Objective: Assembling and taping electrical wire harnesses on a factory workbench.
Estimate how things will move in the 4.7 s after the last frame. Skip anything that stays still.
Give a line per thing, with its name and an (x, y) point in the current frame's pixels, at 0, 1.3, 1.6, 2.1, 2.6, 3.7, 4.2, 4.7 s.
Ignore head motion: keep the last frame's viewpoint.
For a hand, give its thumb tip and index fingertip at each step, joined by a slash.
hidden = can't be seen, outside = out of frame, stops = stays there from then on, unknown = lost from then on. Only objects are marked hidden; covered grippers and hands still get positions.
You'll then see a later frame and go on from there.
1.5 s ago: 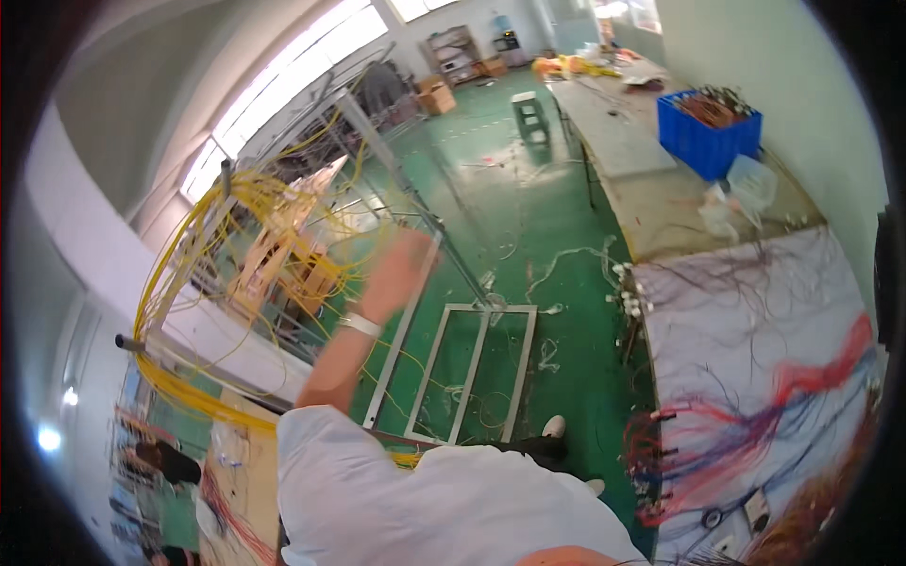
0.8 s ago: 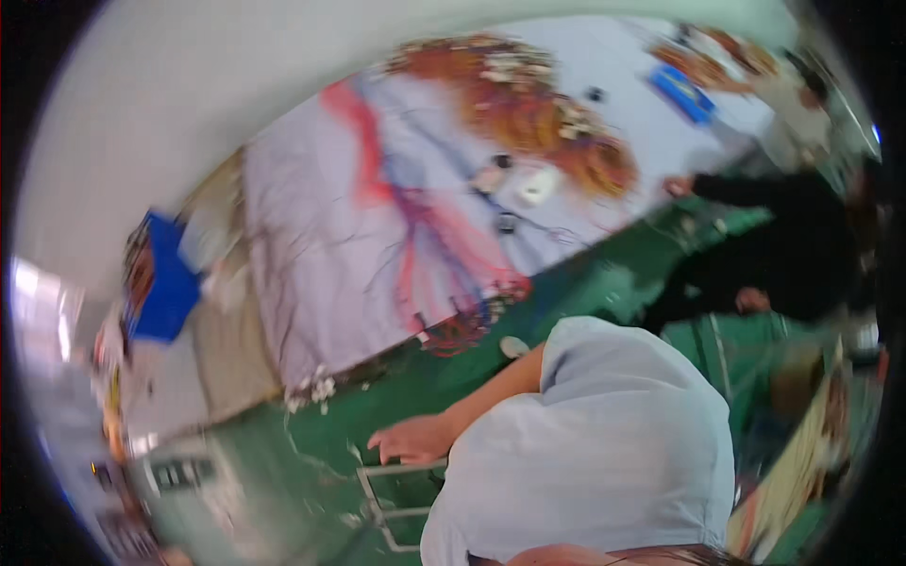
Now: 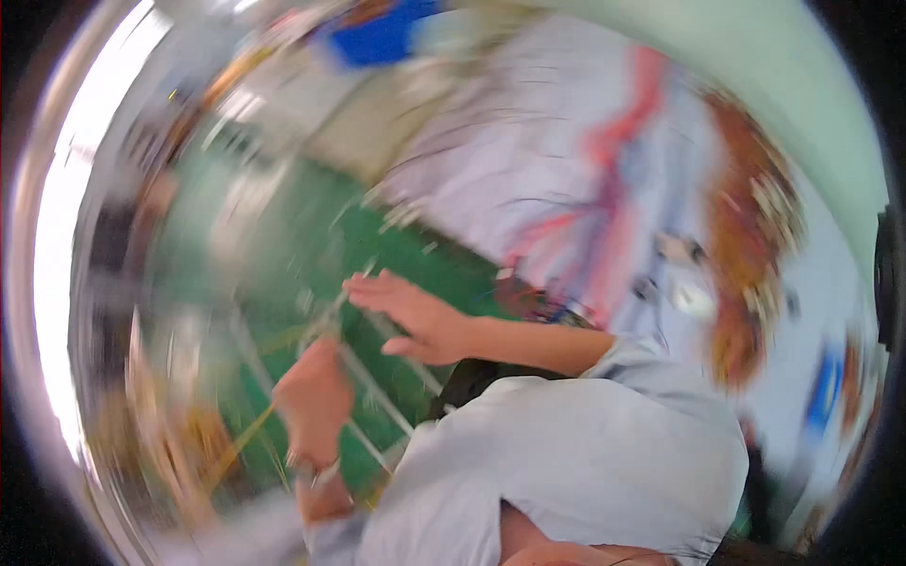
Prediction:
multicolored wire harness with white connectors: (262, 417) (230, 308) (246, 366) (218, 413) (309, 323) (242, 488) (347, 412) (419, 390)
right hand: (384, 342)/(360, 298) (366, 133)/(388, 154) (337, 178)/(335, 170) (223, 425)/(234, 434) (395, 272)/(404, 279) (255, 465)/(263, 468) (444, 330)/(448, 335) (509, 349)/(507, 349)

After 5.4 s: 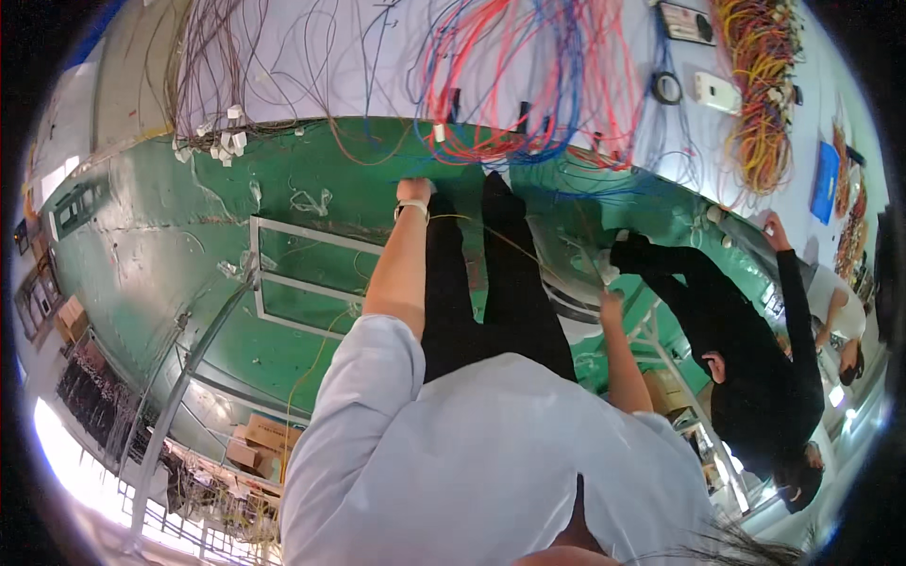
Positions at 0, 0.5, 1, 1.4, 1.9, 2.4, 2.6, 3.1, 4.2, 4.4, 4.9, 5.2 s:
multicolored wire harness with white connectors: (488, 231) (422, 204) (412, 213) (359, 270) (211, 522) hidden hidden (36, 344) outside (298, 559) (233, 518) (266, 394)
left hand: (420, 168)/(417, 174) (296, 171)/(303, 174) (300, 169)/(287, 168) (272, 347)/(277, 347) (130, 453)/(173, 474) unknown
right hand: (598, 292)/(599, 289) (501, 296)/(498, 288) (511, 292)/(511, 292) (421, 271)/(426, 264) outside unknown

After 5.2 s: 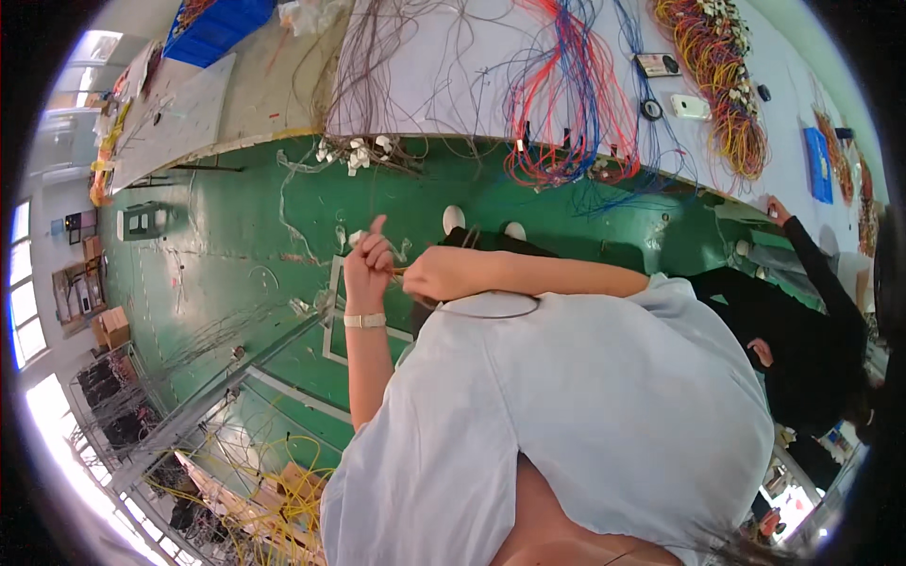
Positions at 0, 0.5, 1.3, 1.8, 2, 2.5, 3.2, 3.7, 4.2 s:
multicolored wire harness with white connectors: (396, 270) (396, 269) (364, 236) (382, 313) (318, 360) (465, 242) (517, 247) (449, 305) (442, 300)
left hand: (363, 225)/(383, 215) (371, 230)/(387, 215) (360, 212)/(374, 204) (367, 295)/(375, 301) (296, 349)/(299, 346) (459, 221)/(469, 226) (538, 271)/(536, 279) (420, 303)/(421, 295) (436, 302)/(441, 301)
right hand: (412, 280)/(420, 282) (391, 145)/(391, 150) (386, 249)/(385, 251) (462, 107)/(452, 112) (540, 120)/(530, 124) (492, 251)/(498, 257) (536, 229)/(525, 233) (556, 223)/(553, 223) (522, 192)/(525, 187)

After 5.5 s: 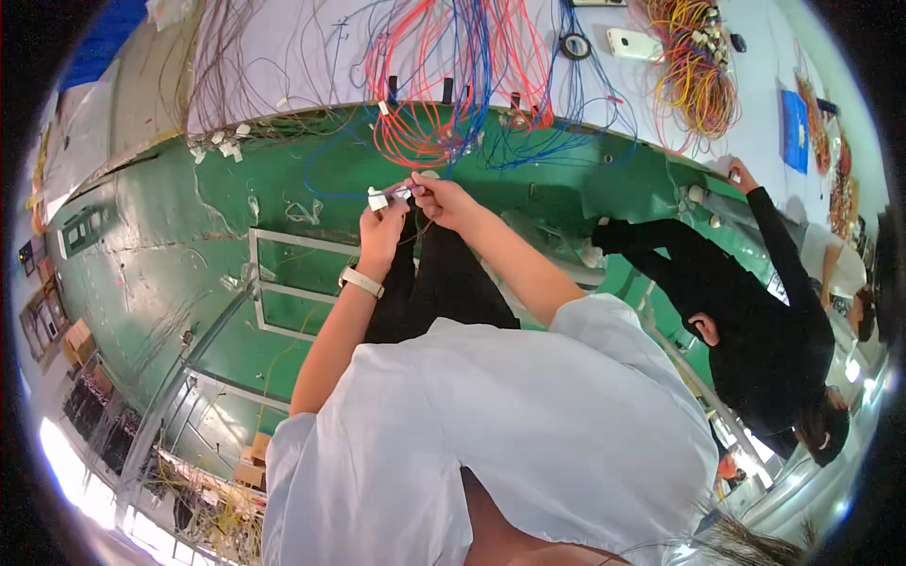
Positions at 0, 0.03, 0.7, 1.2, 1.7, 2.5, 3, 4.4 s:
multicolored wire harness with white connectors: (392, 198) (390, 197) (139, 349) (164, 282) (164, 330) (165, 314) (181, 323) (170, 328)
left hand: (399, 198)/(404, 194) (400, 197)/(404, 194) (106, 380)/(106, 370) (139, 280)/(155, 251) (151, 300)/(168, 287) (150, 289)/(168, 266) (167, 322)/(165, 290) (148, 274)/(121, 272)
right hand: (415, 173)/(408, 184) (414, 172)/(407, 183) (506, 151)/(496, 165) (307, 295)/(266, 274) (192, 347)/(188, 344) (189, 321)/(206, 311) (212, 319)/(227, 314) (194, 294)/(219, 295)

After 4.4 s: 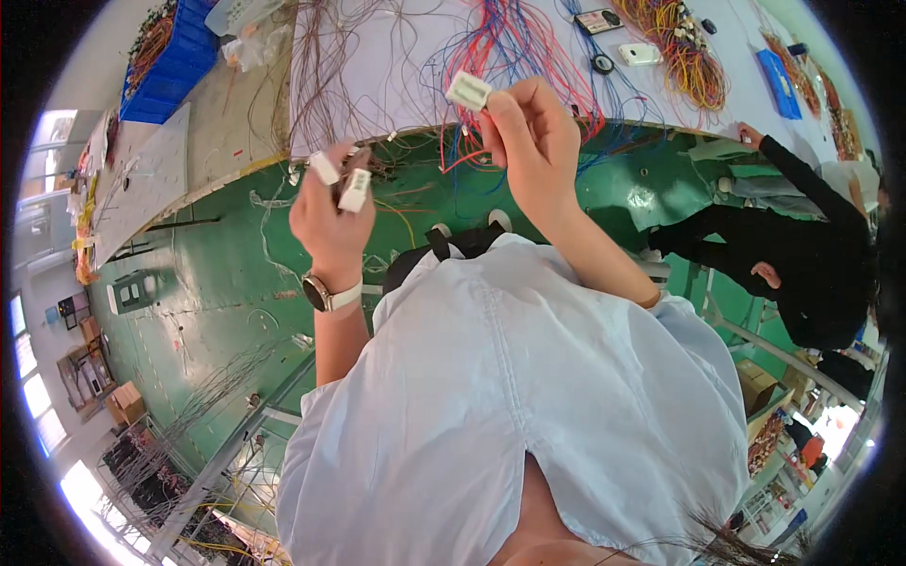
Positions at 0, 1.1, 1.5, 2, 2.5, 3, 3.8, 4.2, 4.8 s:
multicolored wire harness with white connectors: (396, 181) (401, 155) (396, 168) (396, 183) (417, 160) (427, 187) (417, 155) (426, 144) (422, 137)
left hand: (359, 157)/(342, 136) (378, 115)/(423, 99) (397, 130)/(441, 123) (240, 156)/(252, 153) (377, 117)/(404, 142) (379, 121)/(414, 133) (385, 125)/(392, 145) (393, 118)/(403, 139) (398, 116)/(413, 132)
right hand: (493, 101)/(499, 115) (431, 190)/(437, 178) (425, 190)/(429, 177) (586, 176)/(589, 189) (547, 158)/(545, 159) (574, 48)/(552, 60) (440, 137)/(451, 129) (450, 135)/(465, 130) (448, 135)/(462, 136)

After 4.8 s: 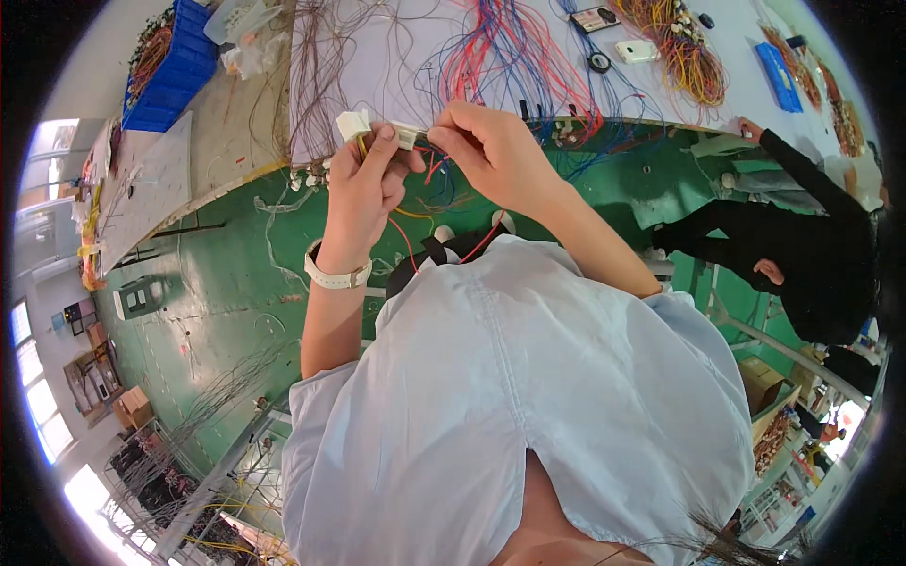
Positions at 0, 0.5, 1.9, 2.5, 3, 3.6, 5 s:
black electrical tape roll: (597, 62) (597, 62) hidden (385, 220) (379, 142) (335, 147) (302, 156)
multicolored wire harness with white connectors: (411, 144) (386, 147) (416, 207) (334, 232) (339, 143) (323, 147) (260, 180)
left hand: (386, 124)/(402, 140) (371, 132)/(384, 150) (392, 225)/(410, 215) (325, 220)/(339, 214) (347, 132)/(355, 123) (324, 133)/(343, 132) (252, 170)/(269, 168)
right hand: (436, 141)/(450, 141) (406, 135)/(422, 138) (564, 40)/(559, 28) (388, 193)/(362, 179) (367, 118)/(352, 113) (327, 140)/(312, 136) (294, 159)/(287, 149)

